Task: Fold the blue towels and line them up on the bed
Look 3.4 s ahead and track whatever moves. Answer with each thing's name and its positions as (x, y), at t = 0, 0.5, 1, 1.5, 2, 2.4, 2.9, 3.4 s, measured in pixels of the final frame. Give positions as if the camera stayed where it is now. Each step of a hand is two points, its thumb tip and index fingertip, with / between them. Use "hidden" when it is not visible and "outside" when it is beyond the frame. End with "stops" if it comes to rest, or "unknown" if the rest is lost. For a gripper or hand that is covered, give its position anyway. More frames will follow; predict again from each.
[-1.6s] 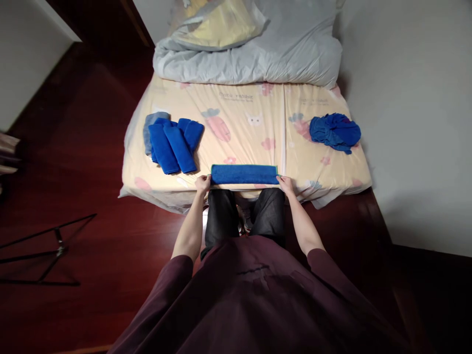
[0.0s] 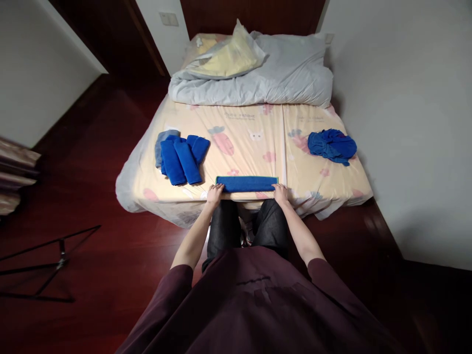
left hand: (222, 192)/(227, 186) (218, 194)/(219, 191) (218, 187)/(215, 191) (216, 185)/(214, 190) (214, 185)/(214, 189) (214, 185)/(214, 189) (216, 196)/(215, 196) (231, 182)/(229, 186)
right hand: (276, 191)/(271, 186) (274, 192)/(275, 190) (274, 187)/(276, 189) (276, 185)/(282, 192) (275, 184)/(279, 191) (274, 184)/(280, 191) (276, 189)/(273, 185) (270, 191)/(268, 185)

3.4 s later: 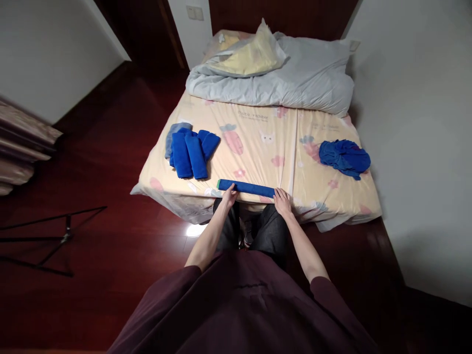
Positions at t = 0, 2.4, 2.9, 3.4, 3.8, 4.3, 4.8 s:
blue towel with green trim: (248, 188) (206, 137) (206, 136) (202, 148) (202, 147) (203, 147) (203, 151)
left hand: (236, 182)/(234, 186) (206, 136)/(197, 125) (207, 135)/(191, 120) (212, 171)/(210, 160) (222, 180)/(229, 175) (209, 181)/(215, 178) (260, 189)/(259, 190)

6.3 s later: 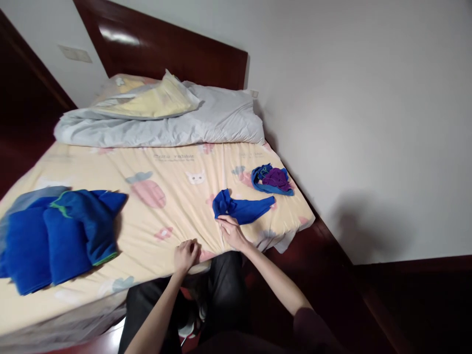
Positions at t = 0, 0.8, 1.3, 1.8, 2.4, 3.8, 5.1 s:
plain blue towel with white tag: (242, 207) (221, 285) (215, 311) (161, 336) (177, 334) (195, 301) (211, 218)
left hand: (197, 243)/(196, 246) outside/(186, 353) outside outside outside outside/(21, 346) (132, 265)/(140, 260)
right hand: (221, 226)/(213, 220) (195, 348)/outside outside (223, 342)/(223, 338) (268, 301)/(265, 302) (309, 244)/(307, 242) (272, 227)/(268, 225)

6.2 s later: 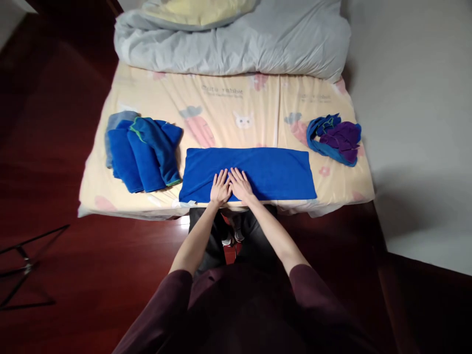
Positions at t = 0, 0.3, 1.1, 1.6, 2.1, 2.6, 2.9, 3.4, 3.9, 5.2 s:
left hand: (232, 184)/(233, 173) (233, 184)/(232, 173) (199, 179)/(191, 169) (258, 178)/(260, 169) (196, 162)/(193, 152) (207, 163)/(202, 152) (206, 160)/(200, 150) (207, 159)/(200, 149) (207, 162)/(200, 152) (226, 228)/(221, 213)
right hand: (232, 182)/(228, 171) (232, 183)/(230, 173) (294, 178)/(299, 169) (294, 178)/(298, 168) (294, 178)/(298, 168) (295, 178)/(299, 169) (281, 170)/(284, 161) (300, 160)/(303, 153) (305, 161)/(307, 153) (265, 264)/(264, 252)

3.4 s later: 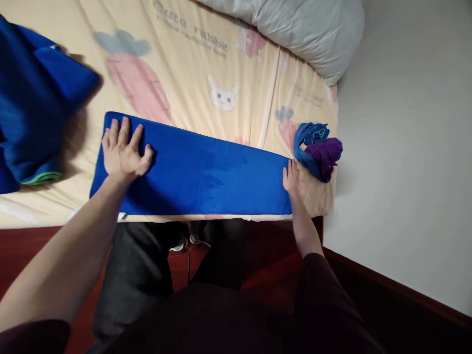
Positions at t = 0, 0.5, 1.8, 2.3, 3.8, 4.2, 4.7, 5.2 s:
plain blue towel with white tag: (210, 175) (210, 175) (210, 175) (210, 175) (210, 175) (225, 177) stops
left hand: (155, 148)/(143, 126) (156, 151)/(142, 130) (177, 253)/(172, 231) (173, 250)/(167, 229) (225, 188)/(229, 175) (230, 147)/(233, 141) (234, 142)/(236, 142) (237, 138)/(237, 136)
right hand: (284, 169)/(287, 160) (288, 171)/(291, 161) (227, 298)/(228, 281) (205, 299)/(205, 277) (220, 215)/(220, 214) (222, 213)/(219, 212) (222, 215)/(218, 213) (221, 219)/(216, 218)

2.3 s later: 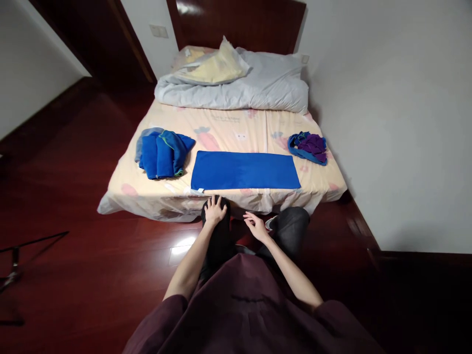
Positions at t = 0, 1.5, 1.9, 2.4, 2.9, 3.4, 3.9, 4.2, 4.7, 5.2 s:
plain blue towel with white tag: (246, 170) (246, 170) (248, 171) (247, 170) (247, 170) (249, 167) (256, 157) (256, 135) (235, 146) (227, 166)
left hand: (225, 206)/(220, 197) (248, 173)/(249, 168) (247, 156)/(249, 154) (249, 152)/(250, 151) (249, 148)/(249, 148) (250, 139)/(252, 138) (247, 109)/(244, 109) (222, 86)/(219, 88) (181, 108)/(177, 102) (180, 141)/(177, 137)
right hand: (245, 219)/(244, 213) (248, 189)/(248, 189) (249, 188)/(247, 188) (249, 189)/(247, 189) (249, 190)/(246, 190) (254, 187)/(252, 191) (289, 169)/(286, 175) (316, 132)/(314, 132) (295, 130)/(302, 126) (277, 151)/(282, 148)

